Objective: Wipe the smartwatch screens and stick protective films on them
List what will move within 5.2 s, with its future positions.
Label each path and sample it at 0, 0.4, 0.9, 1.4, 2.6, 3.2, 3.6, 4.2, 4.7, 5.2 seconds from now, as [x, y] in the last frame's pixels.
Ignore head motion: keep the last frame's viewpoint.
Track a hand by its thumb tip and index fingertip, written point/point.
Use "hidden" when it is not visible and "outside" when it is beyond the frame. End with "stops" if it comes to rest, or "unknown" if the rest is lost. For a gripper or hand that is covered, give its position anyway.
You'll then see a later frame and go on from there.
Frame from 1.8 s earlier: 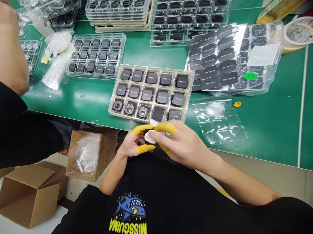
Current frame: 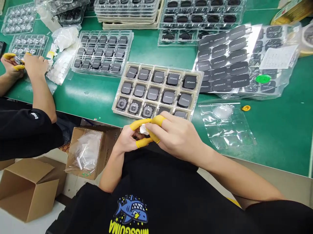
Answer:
white wiping cloth: [144, 129] [163, 118] [165, 135] [156, 138] [177, 130] [154, 145] [147, 130] [166, 124] [153, 146] [173, 131]
clear backing strip with films: [163, 140] [164, 133] [165, 144] [159, 126] [163, 141] [158, 121] [158, 122] [160, 124] [149, 122] [161, 124]
left hand: [155, 148]/[151, 127] [150, 145]/[150, 121] [151, 146]/[149, 121] [150, 143]/[146, 120] [148, 148]/[145, 121] [148, 155]/[151, 123] [152, 148]/[151, 123] [152, 148]/[150, 121] [149, 155]/[148, 126] [149, 153]/[146, 124]
right hand: [154, 124]/[152, 131] [170, 114]/[166, 115] [173, 129]/[166, 132] [162, 131]/[158, 135] [179, 124]/[174, 127] [162, 141]/[154, 141] [155, 125]/[150, 128] [169, 119]/[165, 122] [157, 138]/[154, 143] [173, 123]/[170, 126]

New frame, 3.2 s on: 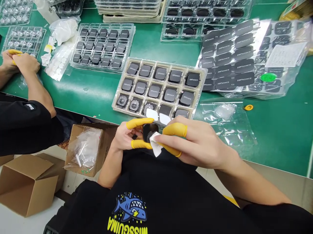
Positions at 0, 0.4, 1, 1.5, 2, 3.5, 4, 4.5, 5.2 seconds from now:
black square smartwatch: [150, 132] [150, 130] [149, 130] [147, 132] [146, 133] [146, 133] [146, 130] [151, 132] [145, 127]
white wiping cloth: [156, 144] [148, 128] [168, 122] [154, 145] [175, 129] [165, 141] [166, 123] [266, 103] [266, 103]
clear backing strip with films: [159, 119] [160, 120] [161, 122] [150, 120] [163, 123] [156, 128] [163, 131] [173, 128] [196, 113]
left hand: [149, 154]/[152, 122] [152, 147]/[152, 122] [153, 147]/[151, 119] [149, 154]/[148, 125] [149, 152]/[147, 122] [148, 153]/[147, 124] [150, 146]/[147, 121] [155, 152]/[153, 120] [147, 141]/[143, 117]
right hand: [163, 139]/[156, 139] [156, 123]/[151, 126] [171, 117]/[167, 120] [159, 137]/[155, 142] [175, 121]/[173, 125] [171, 134]/[164, 135] [173, 123]/[168, 126] [241, 110]/[275, 98] [209, 123]/[201, 122]

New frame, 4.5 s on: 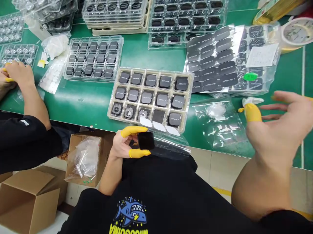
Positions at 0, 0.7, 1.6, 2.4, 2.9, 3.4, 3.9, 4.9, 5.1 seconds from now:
black square smartwatch: [146, 140] [139, 136] [115, 125] [116, 127] [123, 128] [122, 129] [121, 128] [127, 127] [129, 128]
clear backing strip with films: [165, 135] [185, 119] [140, 147] [141, 143] [144, 146] [144, 143] [143, 145] stops
dark protective film with logo: hidden [187, 118] [156, 148] [148, 142] [153, 143] [152, 141] [151, 142] stops
left hand: [151, 160]/[146, 129] [143, 150]/[137, 126] [117, 128]/[118, 120] [124, 129]/[110, 121] [131, 131]/[116, 123] [130, 133]/[113, 122] [131, 132]/[113, 122] [136, 132]/[124, 126] [139, 133]/[125, 121]
right hand: [229, 109]/[258, 96] [198, 128]/[191, 127] [162, 138]/[143, 144] [161, 139]/[145, 126] [151, 143]/[149, 133] [149, 145]/[149, 137] [150, 142]/[145, 136] [149, 141]/[150, 142] [150, 141]/[153, 144]

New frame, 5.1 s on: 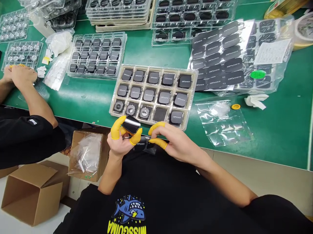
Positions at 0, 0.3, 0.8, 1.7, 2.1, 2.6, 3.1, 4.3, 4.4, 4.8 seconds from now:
black square smartwatch: [131, 125] [128, 122] [131, 129] [144, 136] [144, 138] [146, 138] [145, 137] [145, 135] [145, 134] [141, 137]
clear backing strip with films: [144, 144] [144, 145] [146, 154] [150, 165] [149, 166] [149, 165] [149, 166] [150, 166] [151, 166] [149, 169]
dark protective film with logo: [151, 140] [151, 144] [173, 149] [146, 139] [147, 140] [148, 140] [147, 140] [145, 135] [145, 134] [141, 137]
left hand: [141, 130]/[127, 117] [137, 128]/[123, 117] [143, 144]/[127, 121] [152, 151]/[144, 125] [151, 152]/[145, 126] [152, 152]/[145, 129] [151, 152]/[143, 129] [151, 154]/[146, 136] [150, 152]/[147, 131] [149, 150]/[143, 127]
right hand: [151, 138]/[154, 141] [156, 140]/[155, 145] [181, 147]/[186, 148] [148, 131]/[152, 137] [147, 131]/[152, 136] [142, 134]/[151, 135] [144, 134]/[149, 135] [138, 147]/[144, 137] [136, 145]/[143, 137] [129, 132]/[138, 137]

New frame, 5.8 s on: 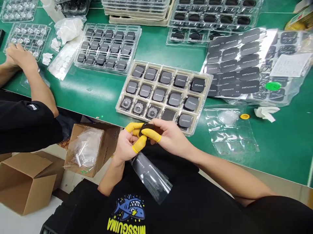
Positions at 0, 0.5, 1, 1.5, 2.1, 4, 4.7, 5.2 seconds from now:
black square smartwatch: [149, 131] [168, 115] stops
black square smartwatch: [153, 112] [153, 112] [153, 112] [152, 109] [140, 119] [142, 129] [147, 124] [144, 124]
white wiping cloth: [266, 113] [266, 113] [266, 113] [266, 113] [266, 113] [266, 113] [266, 113] [255, 107]
clear backing strip with films: [152, 177] [146, 167] [134, 157] [128, 153] [139, 153] [143, 157] [155, 153] [153, 152]
dark protective film with logo: [149, 129] [168, 115] stops
left hand: [153, 143]/[145, 128] [145, 130]/[141, 116] [121, 121]/[113, 111] [117, 123]/[108, 113] [135, 127]/[134, 118] [150, 140]/[145, 123] [155, 133]/[145, 115] [152, 132]/[140, 116]
right hand: [138, 134]/[148, 137] [174, 116]/[172, 120] [166, 112]/[171, 105] [159, 110]/[149, 107] [142, 121]/[141, 113] [151, 128]/[150, 130] [235, 113]/[237, 117] [258, 106]/[266, 102]

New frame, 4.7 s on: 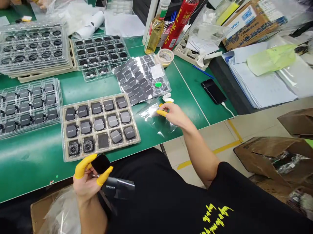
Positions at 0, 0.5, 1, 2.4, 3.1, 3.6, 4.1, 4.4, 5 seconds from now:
black square smartwatch: [101, 163] [99, 164] [104, 159] [107, 166] [103, 168] [99, 173] [102, 168] [101, 170] [101, 167]
white wiping cloth: [168, 98] [165, 101] [166, 107] [108, 182] [105, 164] [113, 157] [108, 175] [109, 174] [103, 165]
clear backing strip with films: [119, 188] [118, 187] [118, 190] [117, 201] [114, 205] [111, 208] [112, 202] [111, 207] [116, 200]
left hand: [110, 167]/[95, 157] [109, 167]/[92, 158] [113, 169]/[101, 152] [115, 184]/[110, 157] [110, 186]/[102, 157] [107, 190]/[98, 161] [108, 188]/[100, 160] [107, 189]/[100, 160] [109, 175]/[104, 156]
right hand: [156, 112]/[159, 113] [165, 100]/[166, 96] [161, 107]/[154, 110] [108, 177]/[104, 180] [107, 156]/[100, 162] [117, 149]/[112, 156] [108, 165]/[109, 171] [110, 164]/[104, 171] [108, 156]/[103, 158]

